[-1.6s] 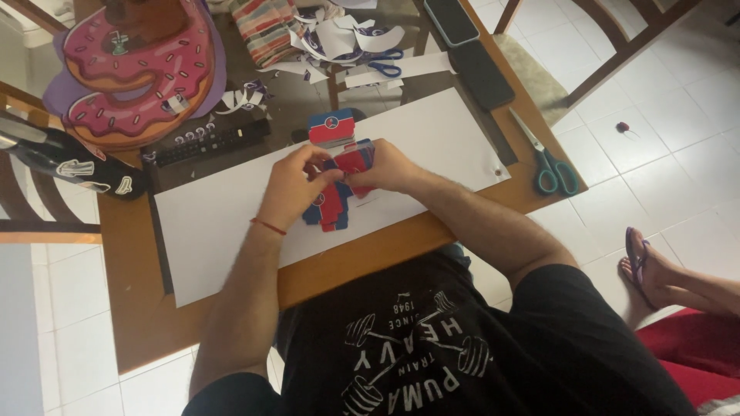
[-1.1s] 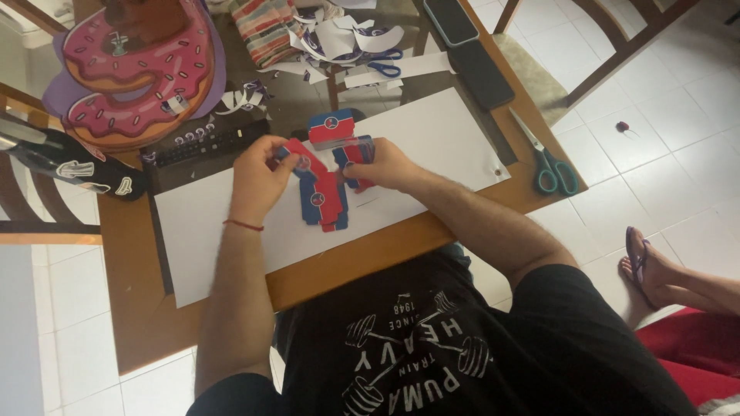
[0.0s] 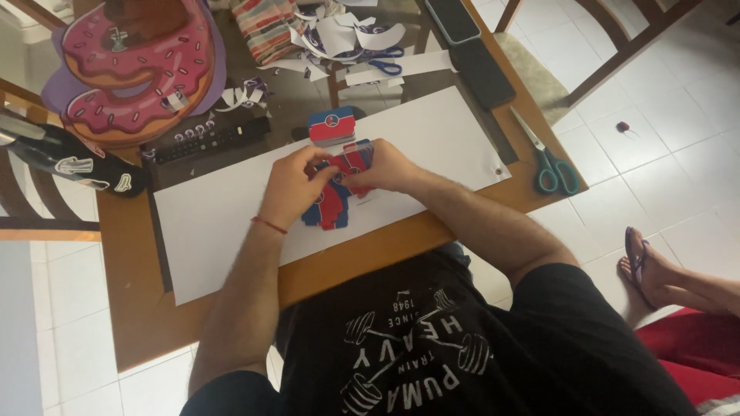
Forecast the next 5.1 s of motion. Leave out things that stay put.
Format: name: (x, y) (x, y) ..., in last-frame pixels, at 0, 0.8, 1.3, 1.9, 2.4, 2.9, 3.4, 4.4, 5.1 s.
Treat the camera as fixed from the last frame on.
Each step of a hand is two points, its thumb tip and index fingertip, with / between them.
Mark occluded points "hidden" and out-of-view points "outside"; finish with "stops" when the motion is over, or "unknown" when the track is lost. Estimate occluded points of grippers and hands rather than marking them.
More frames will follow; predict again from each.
red and blue card: (331, 169) (321, 194) hidden hidden hidden hidden hidden hidden hidden
red and blue card: hidden hidden (332, 171) (312, 181) (320, 200) (320, 200) hidden hidden hidden
red and blue card: hidden hidden hidden hidden hidden (325, 169) (325, 198) (323, 202) hidden
red and blue card: hidden hidden hidden hidden hidden hidden hidden (310, 172) (319, 203)
left hand: (337, 169)/(330, 158) (320, 189)/(309, 175) (338, 166)/(330, 157) (308, 166)/(306, 161) (317, 170)/(312, 168) (323, 160)/(316, 151) (324, 189)/(320, 181) (310, 164)/(304, 154) (319, 168)/(317, 167)
right hand: (340, 182)/(348, 174) (349, 171)/(350, 166) (339, 184)/(347, 176) (346, 165)/(348, 160) (347, 173)/(349, 168) (339, 182)/(348, 176) (346, 170)/(354, 164) (341, 174)/(348, 173) (342, 177)/(350, 174)

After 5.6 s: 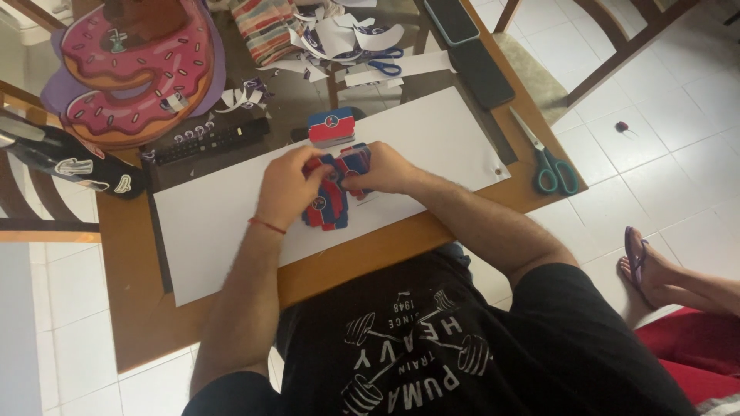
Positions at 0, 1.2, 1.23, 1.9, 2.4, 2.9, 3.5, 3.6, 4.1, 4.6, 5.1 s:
red and blue card: hidden (330, 172) (328, 172) (319, 197) (319, 202) (319, 202) hidden hidden hidden hidden hidden
red and blue card: hidden hidden hidden hidden hidden (323, 172) (316, 198) (316, 198) hidden hidden hidden
red and blue card: hidden hidden hidden hidden hidden hidden hidden hidden (335, 171) (311, 181) (318, 199)
left hand: (331, 167)/(325, 157) (344, 171)/(331, 161) (342, 171)/(330, 160) (318, 191)/(313, 177) (321, 155)/(318, 158) (327, 166)/(321, 156) (323, 195)/(309, 182) (326, 194)/(308, 183) (347, 176)/(336, 162) (316, 178)/(308, 169) (317, 183)/(313, 177)
right hand: (336, 186)/(350, 179) (337, 185)/(348, 179) (337, 185)/(347, 179) (347, 171)/(349, 169) (342, 178)/(343, 173) (340, 182)/(346, 181) (347, 173)/(351, 173) (347, 174)/(352, 173) (340, 185)/(345, 177) (340, 178)/(342, 172) (344, 174)/(344, 169)

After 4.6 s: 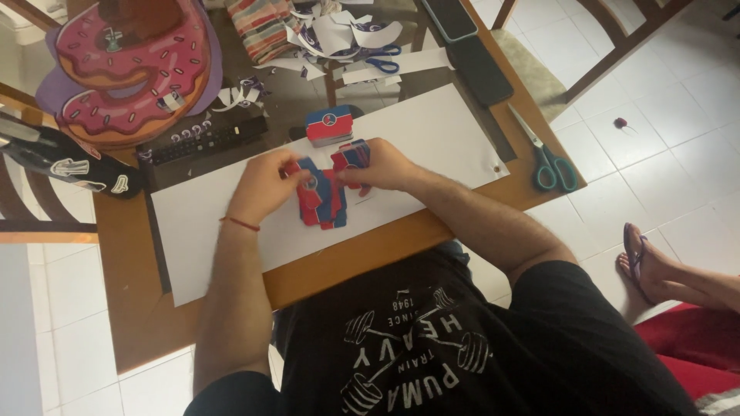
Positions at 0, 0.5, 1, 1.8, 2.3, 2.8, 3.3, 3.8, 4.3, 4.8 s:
red and blue card: (309, 180) (316, 198) hidden hidden hidden hidden hidden hidden hidden hidden
red and blue card: hidden hidden (329, 169) (317, 198) (316, 203) (316, 203) hidden hidden hidden hidden
red and blue card: hidden hidden hidden hidden (332, 167) (305, 167) (312, 198) (313, 204) (313, 204) hidden
red and blue card: hidden hidden hidden hidden hidden hidden hidden (333, 167) (295, 158) (312, 200)
left hand: (313, 177)/(305, 168) (315, 182)/(310, 175) (335, 169)/(329, 160) (310, 193)/(302, 180) (342, 168)/(329, 157) (307, 160)/(298, 148) (323, 196)/(306, 181) (347, 171)/(332, 158) (291, 154)/(287, 145) (317, 200)/(304, 183)

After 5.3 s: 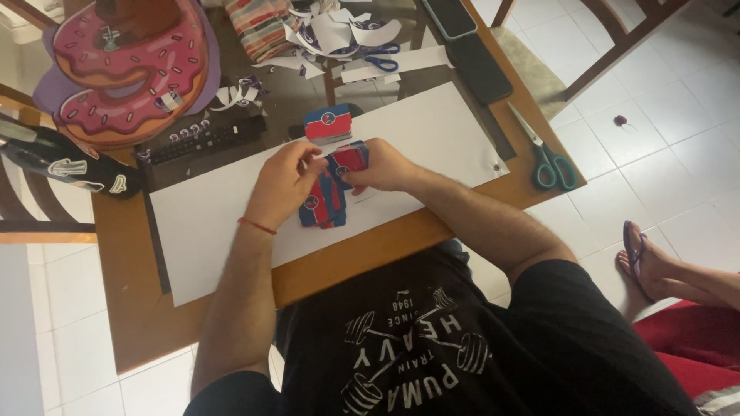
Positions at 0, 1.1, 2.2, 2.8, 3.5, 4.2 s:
red and blue card: hidden hidden (314, 165) (311, 199) (313, 205) hidden
red and blue card: hidden hidden hidden hidden (329, 170) (306, 190)
left hand: (328, 160)/(321, 155) (310, 195)/(298, 174) (313, 159)/(304, 149) (302, 190)/(298, 183) (342, 174)/(328, 161) (309, 184)/(298, 170)

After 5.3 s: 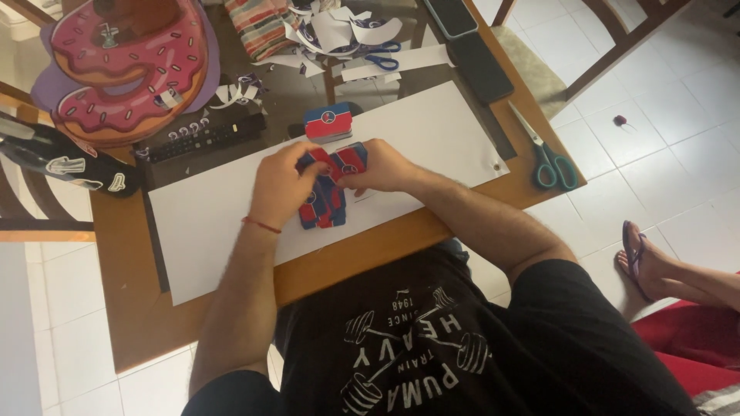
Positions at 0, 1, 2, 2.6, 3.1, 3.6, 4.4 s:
red and blue card: (320, 164) (308, 195) (308, 198) hidden hidden hidden hidden
red and blue card: hidden hidden (295, 161) (304, 197) (304, 198) (304, 199) hidden
red and blue card: hidden hidden hidden hidden (334, 166) (296, 150) (312, 201)
left hand: (328, 163)/(320, 150) (312, 189)/(302, 175) (298, 148)/(291, 138) (314, 191)/(301, 171) (350, 173)/(334, 153) (289, 141)/(284, 135) (314, 160)/(309, 165)

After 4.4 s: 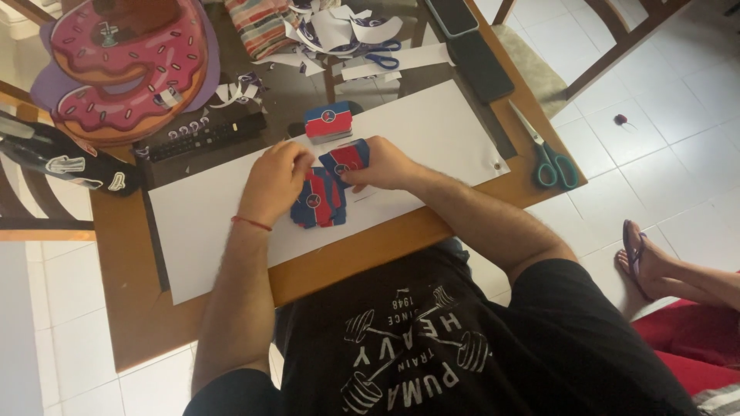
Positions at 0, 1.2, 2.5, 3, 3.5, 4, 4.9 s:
red and blue card: hidden hidden hidden hidden (333, 163) (319, 172) (327, 198)
left hand: (314, 158)/(309, 164) (318, 196)/(300, 177) (311, 190)/(302, 174) (321, 170)/(305, 157) (350, 169)/(334, 158) (323, 167)/(318, 165) (328, 186)/(321, 171)

